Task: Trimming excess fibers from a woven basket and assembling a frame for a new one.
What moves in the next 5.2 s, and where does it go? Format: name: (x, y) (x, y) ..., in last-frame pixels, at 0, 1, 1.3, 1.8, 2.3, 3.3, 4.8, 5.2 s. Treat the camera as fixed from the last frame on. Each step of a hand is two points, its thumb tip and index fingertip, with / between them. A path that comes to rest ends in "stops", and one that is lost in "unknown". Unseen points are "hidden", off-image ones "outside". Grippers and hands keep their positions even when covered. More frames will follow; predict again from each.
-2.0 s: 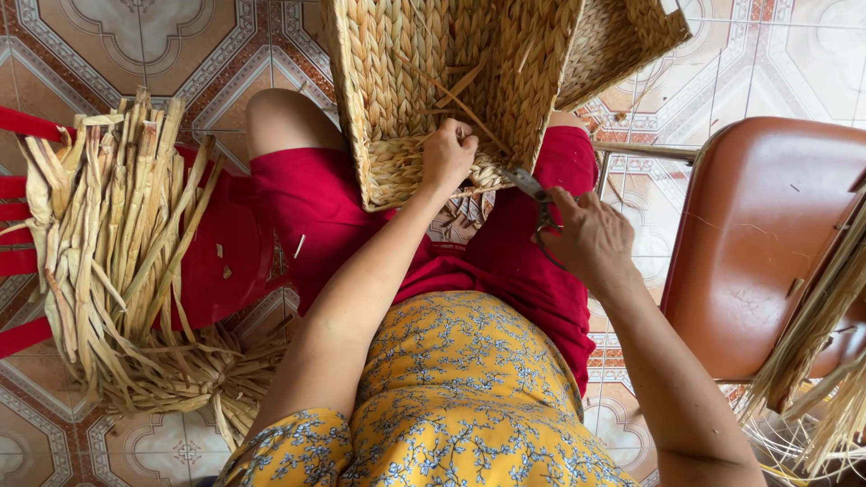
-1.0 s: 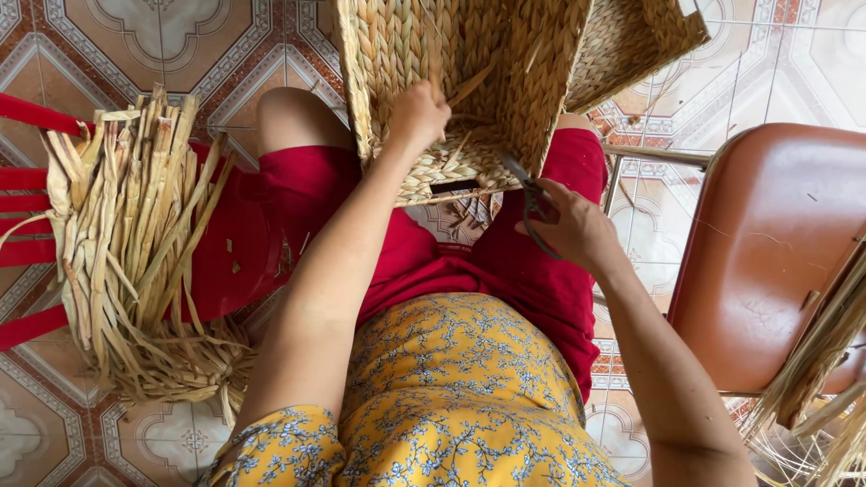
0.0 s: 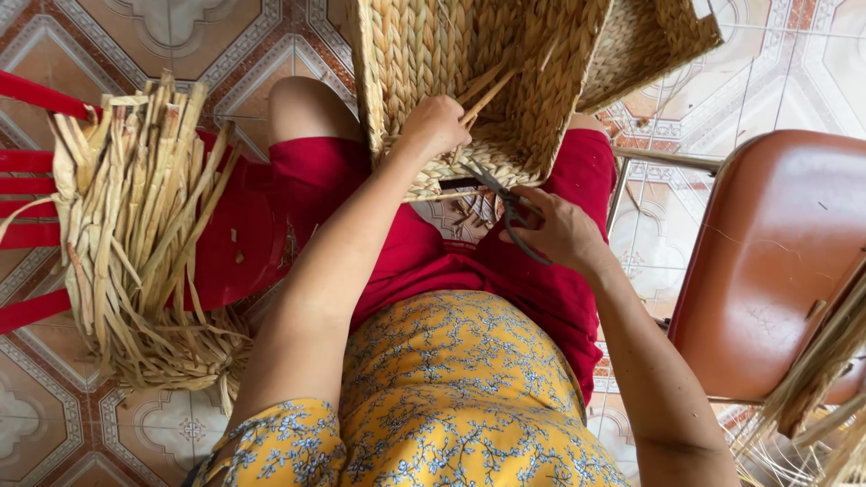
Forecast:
metal scissors: (509, 202) (496, 193) (480, 189) (515, 195) (515, 188) (490, 181) (486, 185) (487, 196)
trimmed dried fiber strand: (487, 97) (472, 114) (472, 114) (478, 127) (457, 83) (468, 95) (463, 93) (459, 90)
left hand: (463, 139)/(453, 137) (436, 146)/(434, 143) (432, 145)/(433, 143) (445, 139)/(444, 149) (440, 100)/(434, 107) (454, 123)/(447, 126) (435, 103)/(432, 108) (429, 106)/(420, 103)
right hand: (503, 237)/(516, 190) (496, 220)/(501, 181) (483, 209)/(481, 176) (512, 222)/(525, 182) (512, 215)/(522, 178) (493, 204)/(497, 171) (485, 211)/(493, 171) (484, 227)/(496, 186)

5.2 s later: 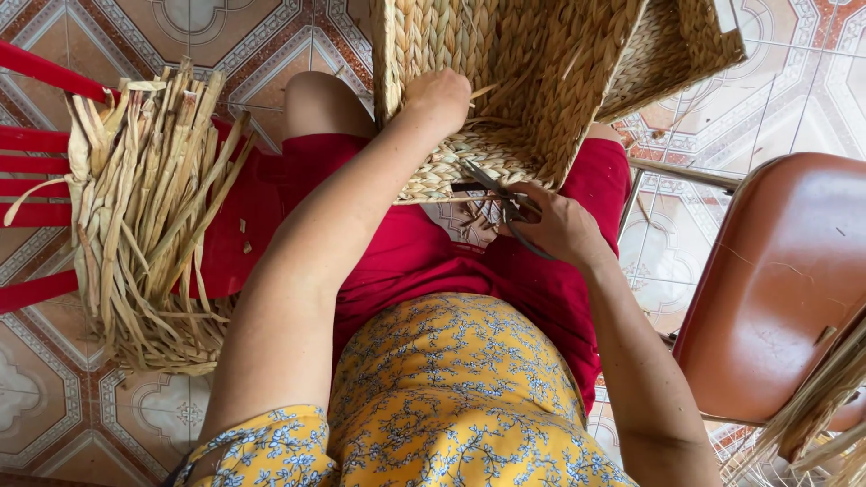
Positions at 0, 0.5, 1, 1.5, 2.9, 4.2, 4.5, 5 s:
large woven rectangular basket: (501, 85) (496, 84) (502, 83) (503, 85) (564, 99) (540, 97) stops
metal scissors: (506, 198) (543, 209) (542, 196) (595, 197) (454, 202) (439, 190) stops
trimmed dried fiber strand: (483, 92) (513, 113) (511, 104) (326, 38) hidden hidden hidden hidden
left hand: (452, 106)/(443, 103) (508, 141)/(494, 135) (505, 131)/(495, 130) (393, 68)/outside (497, 53)/(582, 26) (471, 43)/(545, 15) (472, 44)/(549, 15) (476, 49)/(551, 18)
right hand: (502, 229)/(515, 189) (529, 240)/(555, 199) (537, 225)/(558, 186) (575, 219)/(598, 185) (437, 196)/(441, 180) (422, 174)/(426, 184) (418, 178)/(420, 190) (418, 171)/(419, 184)

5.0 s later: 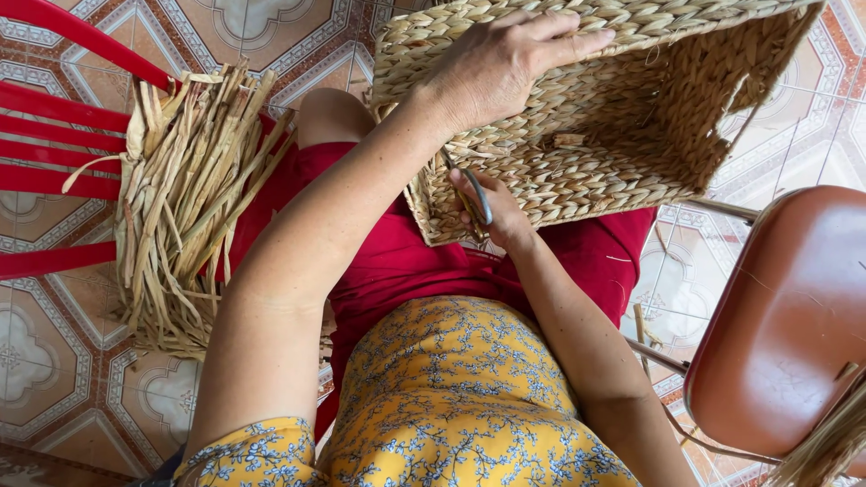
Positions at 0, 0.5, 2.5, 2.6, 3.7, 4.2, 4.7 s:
large woven rectangular basket: (585, 108) (584, 110) hidden (546, 92) (542, 102) (536, 101) (543, 103)
metal scissors: (468, 191) (466, 197) (592, 237) (594, 237) (589, 230) (616, 228) (572, 199)
right hand: (454, 173)/(452, 187) (448, 177)/(449, 194) (579, 264)/(603, 232) (581, 263)/(606, 230) (588, 268)/(604, 219) (598, 262)/(627, 224) (573, 231)/(582, 187)

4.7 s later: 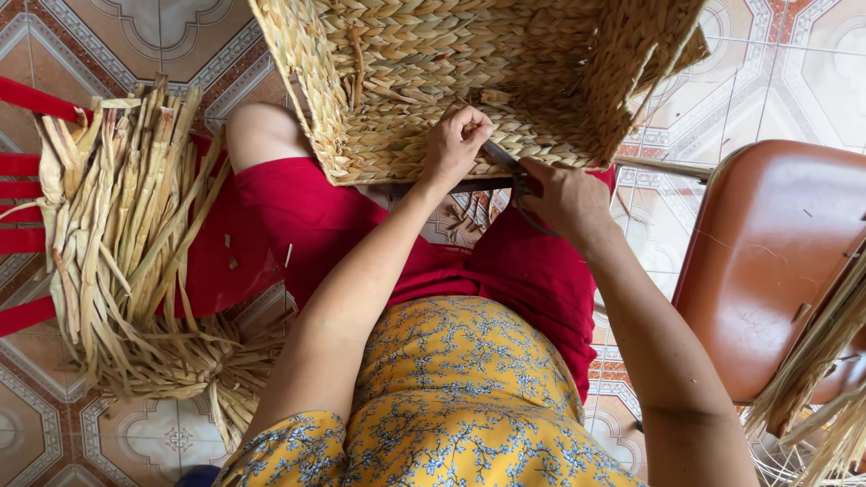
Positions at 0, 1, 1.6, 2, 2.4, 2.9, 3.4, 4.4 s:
large woven rectangular basket: (474, 78) (478, 71) (485, 73) (486, 73) (488, 65) (486, 60) (481, 71) (479, 62)
metal scissors: (516, 172) (509, 178) (508, 180) (506, 180) (484, 151) (534, 156) (561, 151) (551, 156)
left hand: (490, 124)/(485, 127) (427, 107)/(430, 114) (433, 125)/(427, 125) (419, 121)/(416, 124) (438, 116)/(429, 119) (448, 90)/(453, 87) (504, 100)/(499, 99) (495, 96)/(505, 85)
right hand: (520, 203)/(523, 159) (513, 205)/(512, 160) (514, 208)/(513, 168) (508, 209)/(511, 171) (486, 181)/(489, 140) (522, 184)/(542, 148) (556, 186)/(577, 142) (545, 185)/(565, 144)

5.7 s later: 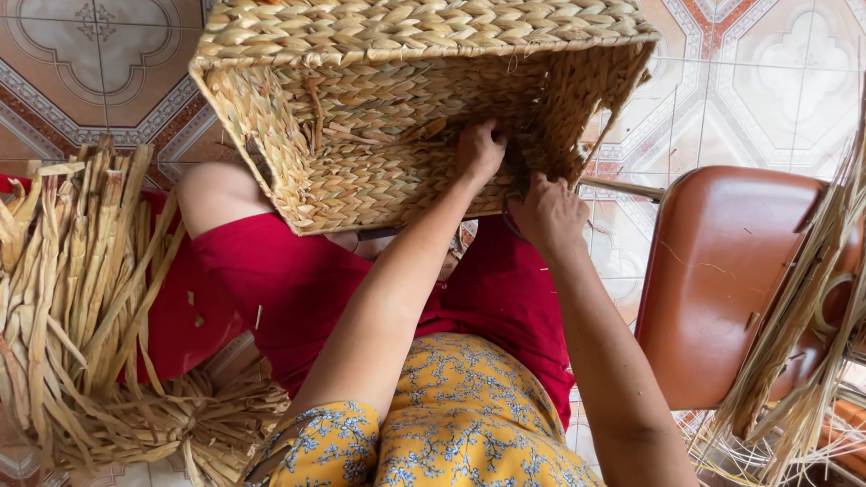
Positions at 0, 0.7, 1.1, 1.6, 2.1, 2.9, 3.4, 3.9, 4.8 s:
metal scissors: (520, 192) (524, 183) (516, 183) (508, 182) (492, 173) (500, 164) (473, 169) (461, 167) (478, 167)
left hand: (502, 135)/(501, 128) (433, 150)/(459, 139) (440, 129)/(453, 124) (464, 133)/(466, 137) (459, 127)/(459, 129) (420, 141)/(417, 123) (426, 130)/(418, 133) (426, 128)/(416, 131) (428, 125)/(420, 125)
right hand: (509, 203)/(538, 185) (517, 203)/(531, 173) (507, 206)/(528, 172) (501, 210)/(519, 173) (494, 200)/(501, 165) (490, 180)/(507, 151) (476, 195)/(480, 157) (464, 188)/(467, 159) (464, 192)/(488, 159)

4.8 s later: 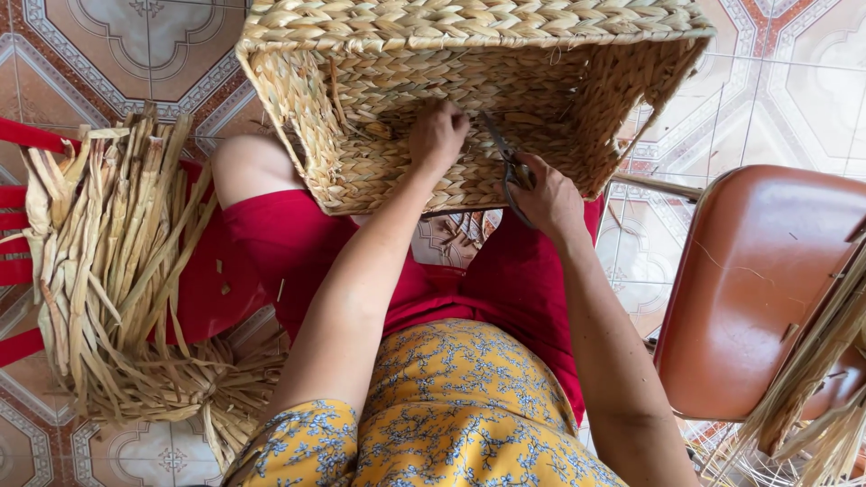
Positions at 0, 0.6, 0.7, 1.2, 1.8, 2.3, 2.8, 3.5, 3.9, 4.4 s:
large woven rectangular basket: (471, 95) (477, 95) (476, 95) (474, 98) (483, 100) (494, 103) (494, 101) (495, 99) (491, 101) (487, 105)
metal scissors: (511, 162) (505, 166) (505, 165) (506, 165) (505, 165) (454, 187) (415, 179) (430, 198) (415, 198) (443, 204)
left hand: (462, 117)/(454, 116) (440, 127)/(431, 113) (420, 112)/(415, 105) (439, 127)/(436, 127) (367, 109)/(362, 88) (378, 141)/(383, 146) (371, 132)/(377, 140) (371, 163)/(372, 158) (366, 143)/(370, 143) (321, 63)/(252, 25)
right hand: (495, 186)/(522, 155) (491, 190)/(516, 157) (493, 189)/(517, 157) (493, 189)/(517, 157) (491, 190)/(516, 157) (458, 211)/(461, 170) (423, 200)/(422, 168) (428, 223)/(431, 181) (420, 219)/(417, 184) (441, 231)/(447, 188)

